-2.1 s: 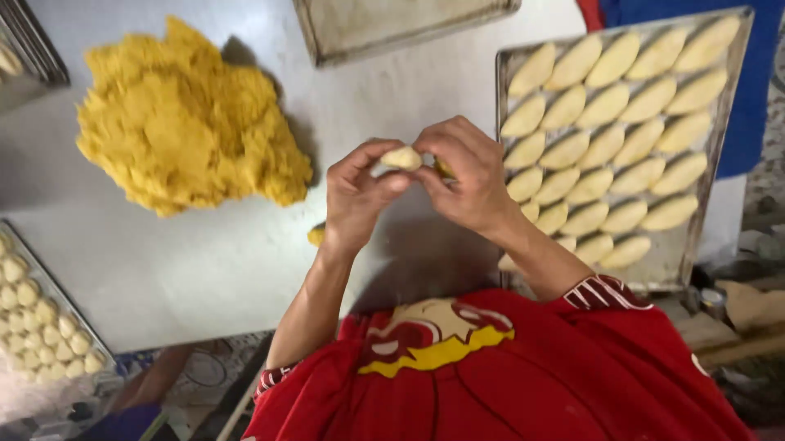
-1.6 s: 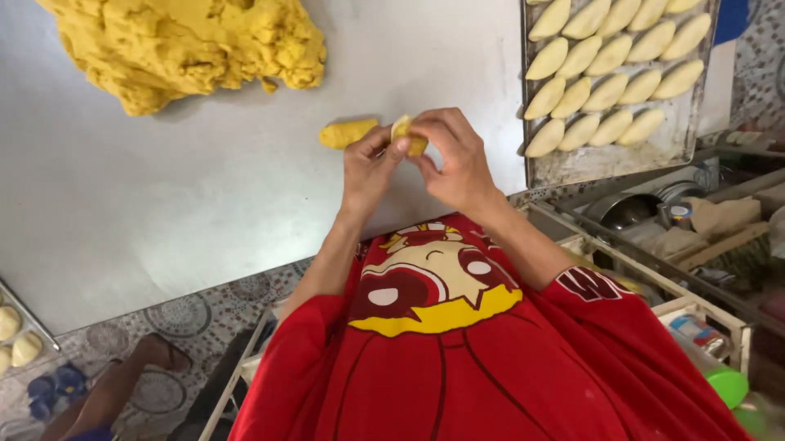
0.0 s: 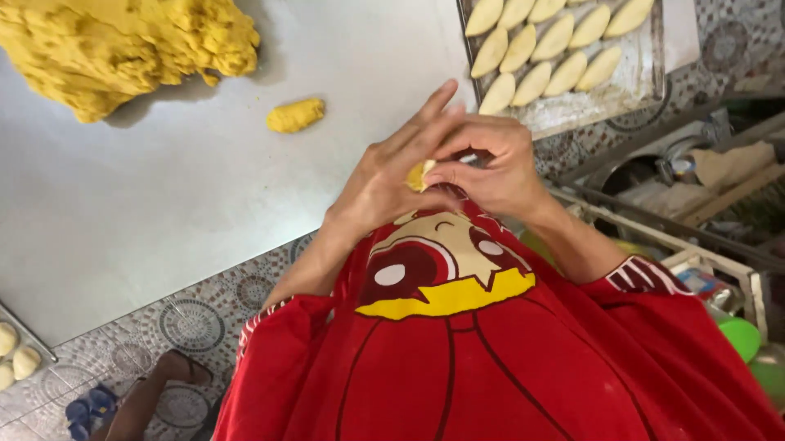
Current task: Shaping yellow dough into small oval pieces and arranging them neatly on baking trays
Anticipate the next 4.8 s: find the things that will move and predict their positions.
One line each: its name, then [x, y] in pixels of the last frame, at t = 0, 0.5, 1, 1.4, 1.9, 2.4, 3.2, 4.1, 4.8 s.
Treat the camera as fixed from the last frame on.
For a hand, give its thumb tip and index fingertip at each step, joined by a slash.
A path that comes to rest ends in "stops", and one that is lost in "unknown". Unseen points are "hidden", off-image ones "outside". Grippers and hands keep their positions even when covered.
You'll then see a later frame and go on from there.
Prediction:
pale dough piece: [423, 174] [402, 155] [391, 146] [422, 142] [464, 137] [640, 53] [641, 45] stops
short yellow dough roll: [296, 115] [296, 115] [296, 115] [296, 115] [317, 122] [344, 118] [356, 142] [308, 78] [308, 78]
small yellow dough lump: hidden hidden hidden hidden hidden hidden hidden [459, 6] [369, 37]
left hand: [454, 180]/[446, 105] [383, 186]/[311, 136] [423, 191]/[378, 155] [440, 218]/[412, 192] [325, 137]/[317, 117] [362, 72]/[316, 44] [361, 154]/[343, 133] outside [337, 59]/[331, 61]
right hand: [420, 167]/[427, 157] [341, 135]/[340, 77] [380, 129]/[369, 117] [366, 153]/[365, 117] [463, 153]/[476, 132] [642, 60]/[656, 37] [346, 153]/[343, 122] [431, 15]/[450, 9] [332, 56]/[327, 16]

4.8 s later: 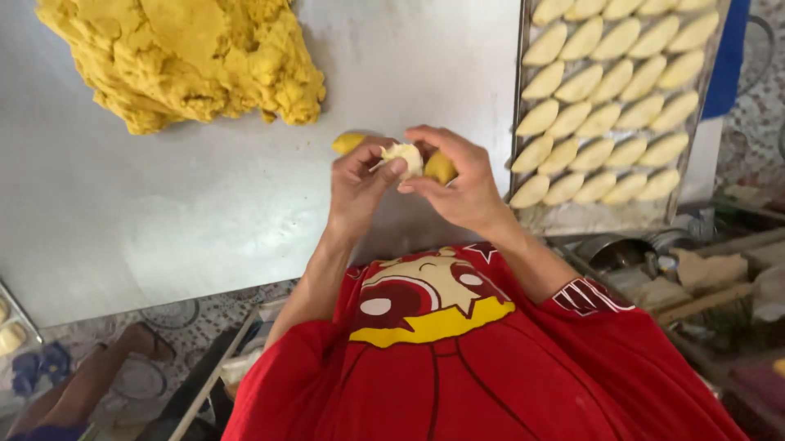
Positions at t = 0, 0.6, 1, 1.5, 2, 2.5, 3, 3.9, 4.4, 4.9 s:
short yellow dough roll: [351, 143] [351, 143] [351, 143] [351, 143] [351, 143] [351, 143] [351, 143] [352, 162] [388, 231] [420, 181]
small yellow dough lump: [440, 168] [357, 260] [418, 285] [407, 274] hidden hidden hidden hidden hidden hidden
pale dough piece: [402, 159] [353, 244] [421, 274] [412, 273] [425, 242] [433, 223] [439, 210] [542, 221] stops
left hand: [401, 165]/[393, 162] [359, 262]/[354, 242] [410, 351]/[378, 272] [402, 257]/[435, 255] [493, 295]/[525, 278] [401, 261]/[352, 208] [444, 285]/[434, 246] [363, 177]/[354, 158] [397, 245]/[389, 220] [432, 192]/[425, 170]
right hand: [402, 174]/[406, 141] [351, 268]/[357, 242] [419, 282]/[422, 256] [410, 288]/[420, 270] [479, 311]/[485, 308] [382, 213]/[391, 163] [452, 214]/[451, 216] [531, 230]/[563, 208] [473, 230]/[506, 199] [427, 184]/[428, 166]

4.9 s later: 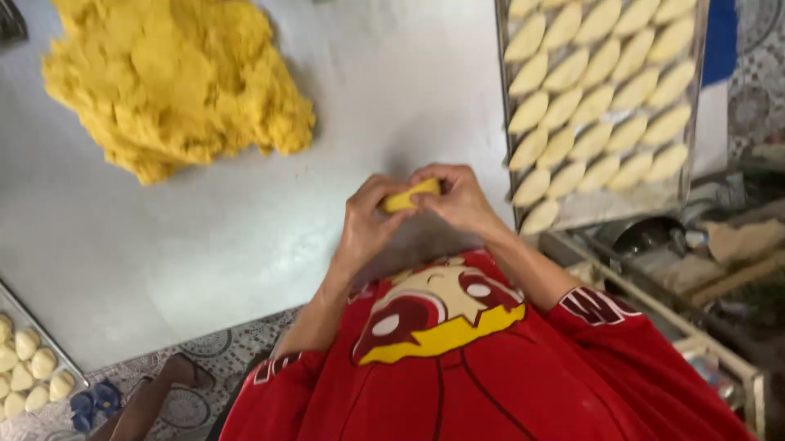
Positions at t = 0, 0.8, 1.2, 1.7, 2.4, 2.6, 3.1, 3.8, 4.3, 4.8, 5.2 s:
short yellow dough roll: [407, 197] [369, 142] [369, 142] [369, 142] [369, 142] [369, 142] [369, 142] [369, 142] hidden hidden hidden
small yellow dough lump: hidden [487, 81] outside [412, 205] [390, 282] [398, 286] [406, 302] [434, 357] hidden hidden hidden
pale dough piece: hidden hidden outside [377, 202] [390, 279] [397, 285] [402, 305] [437, 359] [425, 257] [429, 250] [435, 227]
left hand: [417, 208]/[407, 189] outside [442, 32]/outside [367, 199]/[376, 199] [374, 288]/[382, 267] [391, 272]/[387, 257] [394, 294]/[422, 282] [457, 414]/[483, 339] [449, 264]/[392, 211] [449, 282]/[398, 232] [468, 296]/[437, 263]
right hand: [414, 199]/[413, 182] [467, 96]/[471, 82] outside [405, 218]/[409, 184] [381, 286]/[389, 256] [389, 321]/[399, 269] [408, 305]/[420, 278] [446, 349]/[454, 328] [431, 253]/[433, 199] [385, 228]/[392, 193] [441, 224]/[442, 221]

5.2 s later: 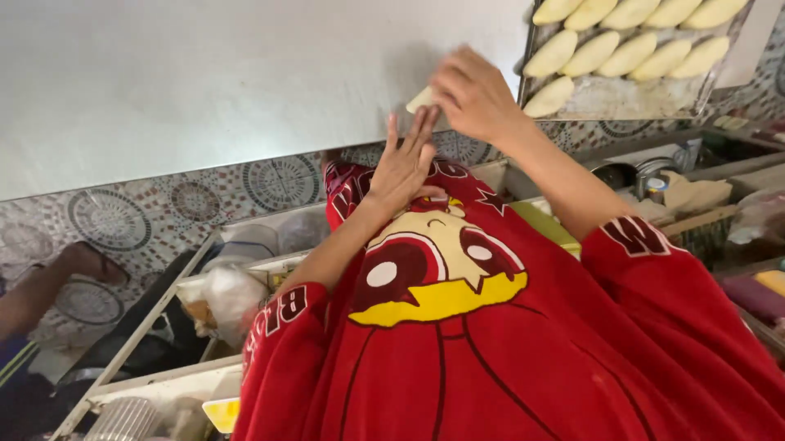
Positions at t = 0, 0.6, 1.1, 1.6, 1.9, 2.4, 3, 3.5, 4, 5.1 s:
short yellow dough roll: hidden hidden [328, 64] [367, 52] outside outside outside outside [323, 109] [444, 165]
pale dough piece: [424, 99] [491, 134] [574, 105] [595, 104] stops
left hand: [444, 196]/[417, 150] outside [339, 72]/[336, 41] [372, 79]/[370, 20] outside outside outside outside [325, 117]/[323, 72] [507, 179]/[501, 136]
right hand: [435, 91]/[437, 89] [487, 148]/[498, 121] [575, 110]/[596, 86] [348, 70]/[362, 23] outside outside outside outside [326, 127]/[341, 48] [471, 164]/[476, 153]

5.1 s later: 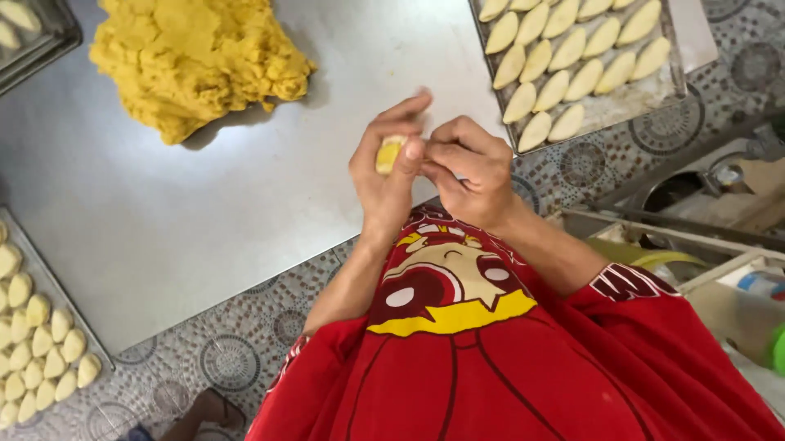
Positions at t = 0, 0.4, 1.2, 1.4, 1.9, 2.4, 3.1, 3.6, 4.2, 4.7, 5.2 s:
pale dough piece: [391, 152] [402, 158] [415, 166] [429, 160] [417, 176] [385, 77] [489, 102] [568, 120] stops
large yellow dough portion: hidden hidden hidden hidden hidden hidden hidden [156, 49] [285, 96] [311, 102] [304, 68]
left hand: [418, 143]/[420, 132] [450, 156]/[454, 115] [434, 201]/[380, 161] [447, 231]/[420, 176] [411, 212]/[401, 195] [363, 153]/[344, 123] [319, 173]/[312, 152] [160, 44]/[153, 24] [230, 56]/[223, 39] [363, 128]/[345, 96] [346, 76]/[346, 79]
right hand: [413, 155]/[416, 149] [423, 182]/[432, 174] [358, 138]/[361, 128] [428, 154]/[423, 159] [394, 172]/[386, 127] [368, 90]/[359, 54] [509, 102]/[523, 75] [218, 87]/[203, 49] [313, 134]/[327, 90] [340, 151]/[341, 87] [343, 87]/[348, 83]

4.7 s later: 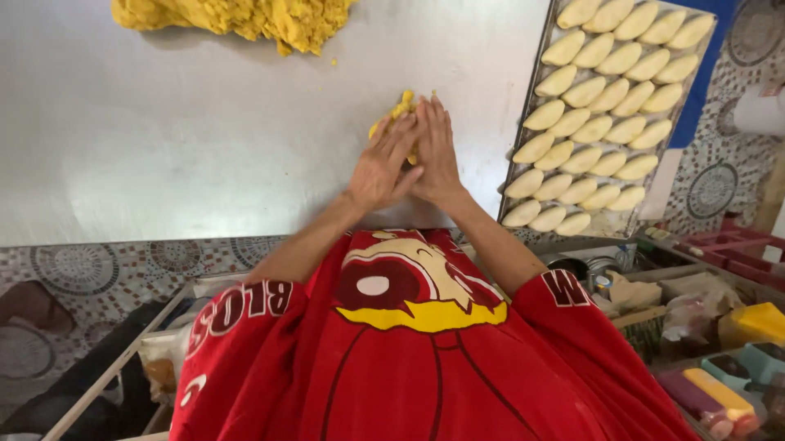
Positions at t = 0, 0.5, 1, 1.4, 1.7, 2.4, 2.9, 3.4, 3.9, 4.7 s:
large yellow dough portion: [399, 127] [393, 86] [384, 103] [379, 128] [383, 175] [384, 58] [403, 143] [349, 146] [357, 140] [357, 140]
small yellow dough lump: hidden hidden hidden hidden hidden hidden hidden [421, 127] [499, 88] [575, 33]
left hand: [427, 168]/[423, 123] [422, 88]/[414, 84] [404, 101]/[407, 74] [398, 129]/[401, 106] [388, 228]/[403, 198] [419, 25]/outside [351, 154]/[363, 138] [412, 145]/[415, 118] outside outside
right hand: [380, 165]/[419, 105] [409, 93]/[410, 85] [398, 123]/[400, 96] [387, 153]/[392, 114] [413, 228]/[410, 203] [410, 12]/outside [439, 148]/[444, 133] [404, 134]/[402, 118] [486, 86]/[486, 81] [554, 24]/[557, 18]

